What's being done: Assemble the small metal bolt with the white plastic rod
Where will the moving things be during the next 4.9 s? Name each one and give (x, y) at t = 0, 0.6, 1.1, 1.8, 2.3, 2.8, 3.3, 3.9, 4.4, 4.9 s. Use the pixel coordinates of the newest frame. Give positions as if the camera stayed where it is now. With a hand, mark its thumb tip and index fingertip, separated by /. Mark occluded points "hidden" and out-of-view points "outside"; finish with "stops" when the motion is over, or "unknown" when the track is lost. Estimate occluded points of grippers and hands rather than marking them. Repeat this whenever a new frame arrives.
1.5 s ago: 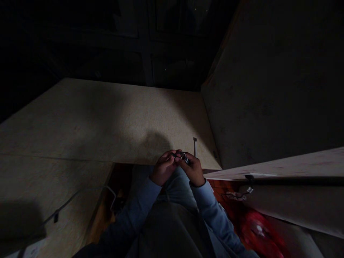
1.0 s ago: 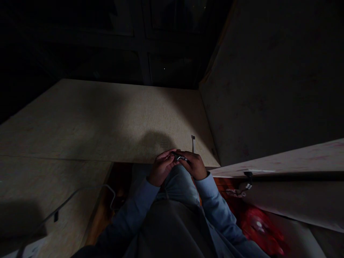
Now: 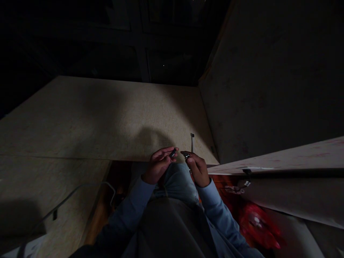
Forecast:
metal razor with dark handle: (188, 157) (182, 157) (182, 158) (182, 160) (184, 159) (186, 160) (187, 162) (188, 162) (193, 160) (207, 148)
left hand: (171, 157)/(172, 149) (175, 161)/(175, 150) (176, 163)/(175, 152) (179, 165)/(178, 154) (180, 162)/(178, 151) (182, 163)/(178, 152) (183, 166)/(182, 154) (183, 164)/(182, 153) (174, 158)/(174, 152) (160, 151)/(160, 149)
right hand: (187, 159)/(180, 154) (182, 161)/(178, 155) (181, 163)/(177, 157) (181, 163)/(175, 160) (184, 162)/(180, 160) (185, 162)/(182, 160) (185, 165)/(183, 162) (189, 164)/(183, 160) (193, 162)/(190, 159) (203, 146)/(203, 147)

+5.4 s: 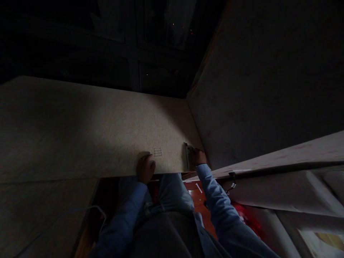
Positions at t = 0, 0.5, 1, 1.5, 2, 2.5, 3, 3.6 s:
clear plastic blade case: (158, 152) (158, 152) (159, 152) (170, 155) (184, 159) hidden hidden hidden
left hand: (153, 161)/(152, 155) (155, 159)/(154, 151) (160, 156)/(160, 147) (171, 159)/(169, 148) (181, 163)/(184, 151) (167, 162)/(168, 158) (164, 161)/(167, 160) (164, 162)/(168, 161)
right hand: (191, 152)/(191, 152) (194, 156)/(193, 154) (193, 159)/(192, 158) (192, 161)/(190, 158) (178, 162)/(179, 154) unknown

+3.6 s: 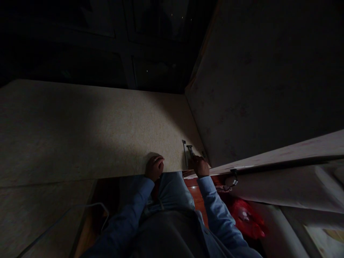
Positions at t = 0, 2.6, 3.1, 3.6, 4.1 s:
right hand: (191, 159)/(192, 160) (130, 170)/(124, 168) (131, 171)/(126, 170) (141, 171)/(135, 169) (149, 173)/(146, 174)

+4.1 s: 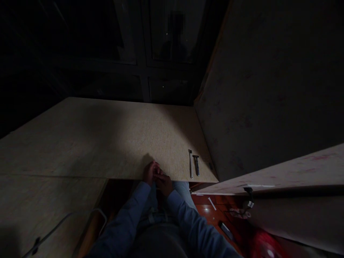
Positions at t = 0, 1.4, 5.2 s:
left hand: (156, 160)/(158, 166) (163, 164)/(164, 169) (165, 168)/(167, 172)
right hand: (154, 178)/(151, 179) (180, 178)/(178, 176) (201, 155)/(203, 151)

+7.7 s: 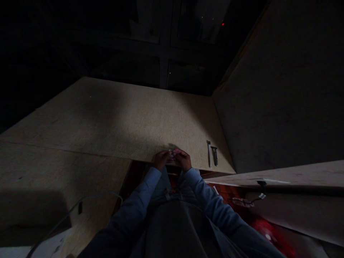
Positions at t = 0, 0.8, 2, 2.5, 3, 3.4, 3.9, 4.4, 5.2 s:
metal razor with dark handle: (215, 156) (215, 156) (215, 156) (215, 153) (213, 155) (214, 154) (213, 154) (213, 155) (178, 147)
white toothbrush with dark bristles: (209, 153) (209, 153) (209, 153) (209, 153) (210, 148) (205, 147) (164, 141) (154, 143) (157, 143)
clear plastic blade case: (172, 153) (170, 154) (164, 147) stops
small razor blade cartridge: (172, 154) (170, 155) (164, 147) stops
left hand: (172, 151)/(171, 153) (172, 160)/(172, 150) (166, 150)/(165, 140) (192, 156)/(192, 150) (212, 155)/(210, 154) (205, 152)/(205, 151) (160, 144)/(159, 143) (155, 146)/(156, 145) (157, 147)/(157, 146)
right hand: (174, 153)/(174, 151) (174, 154)/(173, 150) (217, 155)/(215, 153) (214, 157)/(215, 154) (213, 157)/(215, 154) (214, 157)/(214, 154) (214, 157)/(214, 155) (214, 159)/(215, 156) (177, 149)/(178, 147)

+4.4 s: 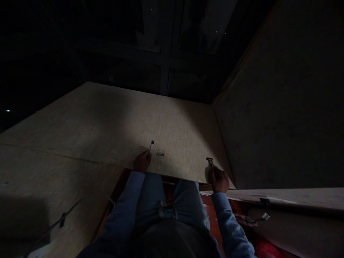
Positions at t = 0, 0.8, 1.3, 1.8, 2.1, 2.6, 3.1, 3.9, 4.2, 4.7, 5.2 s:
metal razor with dark handle: (212, 166) (174, 156) (174, 157) (174, 157) (174, 157) (174, 157) (174, 157) (174, 153) (178, 159) (182, 167) (195, 173)
left hand: (150, 154)/(152, 153) (153, 156)/(153, 154) (149, 155)/(152, 156) (171, 164)/(171, 169) (171, 165)/(170, 170) (171, 165)/(170, 170) (171, 166)/(171, 171) (177, 156)/(177, 151) (181, 154)/(179, 155) (182, 158)/(187, 164) (196, 171)/(191, 178)
right hand: (213, 171)/(214, 167) (173, 159)/(175, 156) (205, 170)/(204, 167) (205, 170)/(205, 167) (204, 170)/(204, 167) (204, 170)/(204, 167) (205, 170)/(204, 167) (204, 171)/(203, 168) (204, 171)/(203, 168) (206, 170)/(202, 168) (199, 178)/(194, 165)

